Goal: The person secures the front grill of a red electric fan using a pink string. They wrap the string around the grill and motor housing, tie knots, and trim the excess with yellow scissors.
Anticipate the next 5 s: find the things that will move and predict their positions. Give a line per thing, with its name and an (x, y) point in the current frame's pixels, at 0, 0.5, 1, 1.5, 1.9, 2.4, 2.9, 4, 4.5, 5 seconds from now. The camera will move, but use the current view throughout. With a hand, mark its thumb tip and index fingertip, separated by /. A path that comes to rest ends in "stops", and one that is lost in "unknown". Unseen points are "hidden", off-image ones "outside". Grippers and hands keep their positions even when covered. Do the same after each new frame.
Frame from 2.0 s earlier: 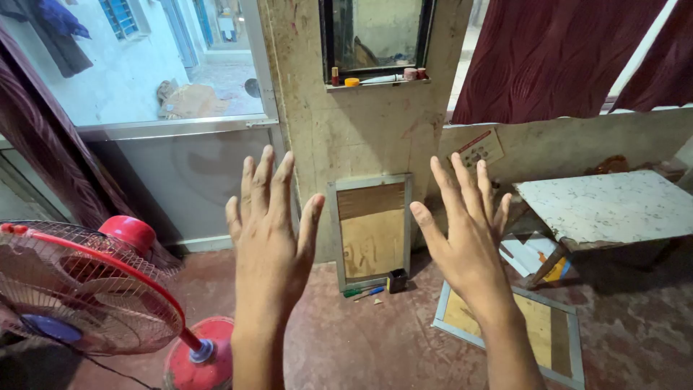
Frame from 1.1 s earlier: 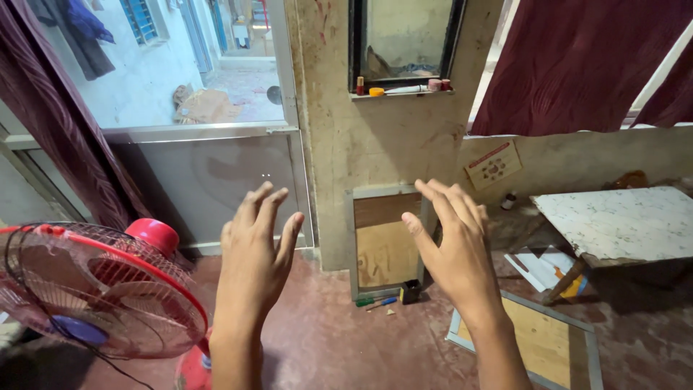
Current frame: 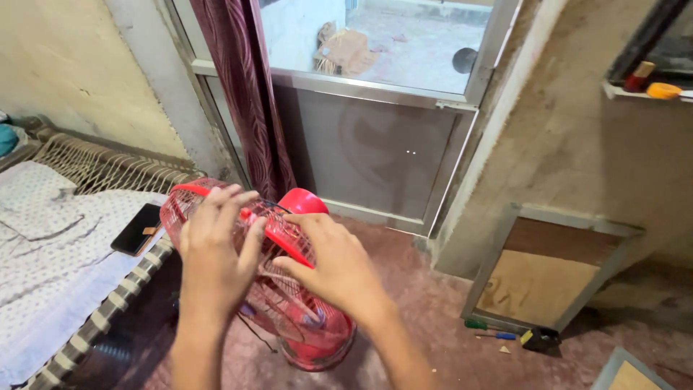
red pedestal fan: (265, 271) (251, 233) (251, 231) (264, 243) (296, 263) (305, 269) (309, 271) (301, 288) stops
black power cord: (247, 325) (247, 325) (247, 325) (247, 325) (247, 325) (247, 325) (247, 325) (244, 282) (238, 289) (181, 238)
left hand: (262, 222)/(251, 195) (216, 160)/(227, 165) (229, 152)/(224, 158) (234, 153)/(235, 169) (270, 149)/(270, 174) (282, 168)/(281, 191) (289, 181)/(286, 192) (280, 240)/(275, 238) (274, 263)/(270, 255) (241, 170)/(238, 178)
right hand: (276, 265)/(293, 216) (237, 237)/(269, 187) (271, 213)/(290, 211) (322, 190)/(320, 216) (368, 200)/(363, 225) (368, 225)/(365, 249) (376, 255)/(375, 271) (270, 253)/(293, 254) (281, 244)/(295, 248) (264, 276)/(272, 277)

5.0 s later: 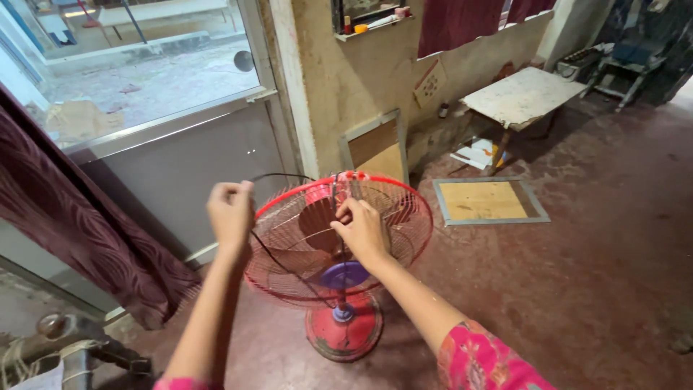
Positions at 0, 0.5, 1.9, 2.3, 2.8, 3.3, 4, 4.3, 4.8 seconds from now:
red pedestal fan: (338, 244) (338, 244) (338, 244) (338, 244) (338, 244) (322, 226) (340, 245) (339, 244) (332, 242)
black power cord: (265, 247) (196, 327) (193, 181) (114, 200) (119, 252) (229, 212) (243, 151) (244, 149) (254, 133)
left hand: (246, 186)/(245, 195) (164, 297)/(165, 296) (73, 220)/(76, 213) (68, 212)/(123, 215) (35, 242)/(68, 233) (214, 153)/(216, 148) (230, 129)/(239, 138) (230, 133)/(239, 143) (244, 134)/(247, 136)
right hand: (334, 222)/(342, 215) (329, 224)/(339, 221) outside (65, 243)/(9, 220) (280, 298)/(296, 288) (314, 157)/(318, 157) (330, 208)/(328, 189) (331, 202)/(331, 185) (303, 144)/(307, 142)

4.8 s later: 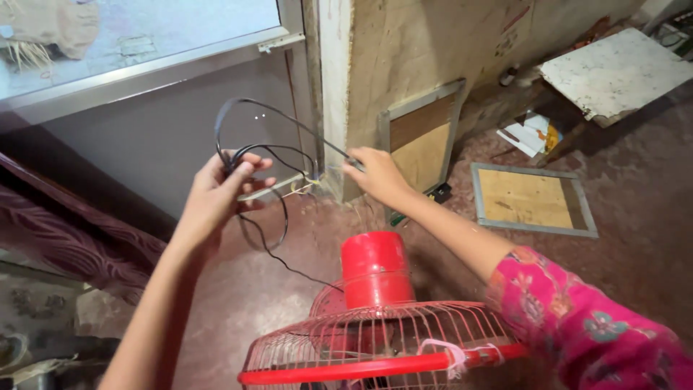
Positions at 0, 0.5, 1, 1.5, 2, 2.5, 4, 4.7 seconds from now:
black power cord: (265, 163) (187, 208) outside outside outside outside outside outside
left hand: (248, 164)/(254, 161) (158, 199)/(180, 220) outside outside outside outside unknown
right hand: (342, 167)/(348, 159) (190, 207)/(183, 179) outside outside outside outside outside outside

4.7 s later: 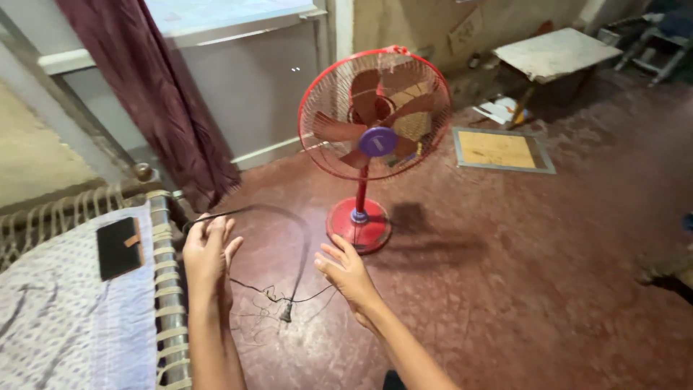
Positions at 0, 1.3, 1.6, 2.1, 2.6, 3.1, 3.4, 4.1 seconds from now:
black power cord: (284, 260) (304, 197) stops
left hand: (218, 221)/(219, 214) (376, 50)/(374, 49) (398, 53)/(397, 51) (395, 56)/(389, 56) (390, 56)/(391, 44) (394, 51)/(386, 46) (403, 58)/(393, 58) (399, 55)/(390, 59)
right hand: (320, 263)/(333, 238) (427, 58)/(425, 56) (420, 49)/(420, 40) (407, 53)/(406, 52) (405, 53)/(405, 53) (411, 50)/(406, 51) (406, 57)/(407, 60) (406, 56)/(408, 59)

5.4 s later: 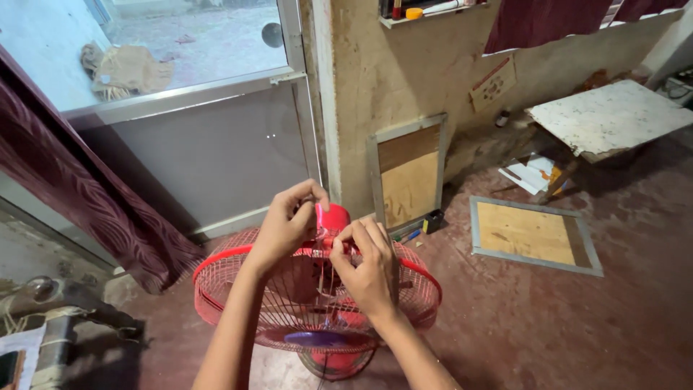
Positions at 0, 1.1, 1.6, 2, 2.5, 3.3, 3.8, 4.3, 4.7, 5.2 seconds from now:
pink string: (324, 238) (322, 242) (302, 244) (300, 253) (302, 257) (297, 261) (323, 254) (323, 251) (321, 253) (327, 247)
left hand: (311, 205)/(323, 207) (316, 245)/(305, 242) (297, 253)/(290, 254) (302, 272)/(291, 274) (300, 267)/(292, 270) (302, 303)/(294, 283) (318, 256)/(316, 247) (310, 253)/(315, 238) (307, 250)/(315, 241) (326, 236)/(319, 235)
right hand: (336, 241)/(345, 241) (336, 243)/(342, 244) (320, 258)/(326, 250) (313, 261)/(321, 257) (317, 264)/(324, 261) (305, 281)/(305, 271) (344, 246)/(341, 248) (344, 241)/(348, 243) (339, 245)/(349, 244) (336, 238)/(343, 239)

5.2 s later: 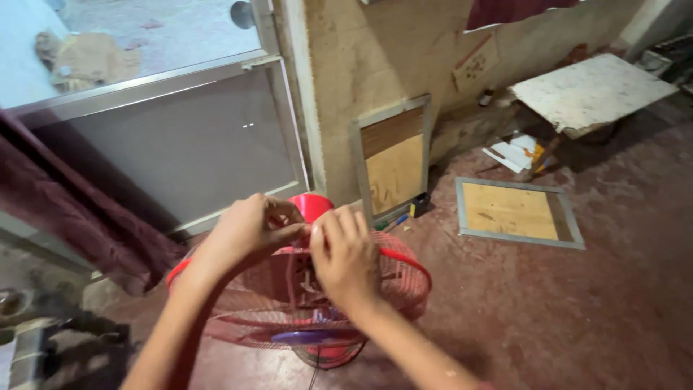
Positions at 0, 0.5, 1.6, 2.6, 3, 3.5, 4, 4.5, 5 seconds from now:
pink string: (303, 241) (290, 257) (285, 253) (292, 251) (288, 246) (285, 249) (288, 249) (285, 254) (280, 242)
left hand: (301, 228)/(294, 227) (293, 238)/(293, 243) (305, 239)/(300, 241) (272, 247)/(262, 244) (279, 261)/(264, 258) (276, 262)/(272, 254) (272, 248)/(269, 237) (280, 251)/(273, 243) (264, 222)/(258, 202)
right hand: (311, 231)/(320, 231) (310, 246)/(324, 229) (321, 243)/(328, 219) (323, 235)/(322, 239) (316, 241)/(317, 238) (304, 258)/(304, 239) (296, 267)/(299, 243) (296, 265)/(295, 245) (291, 235)/(293, 235)

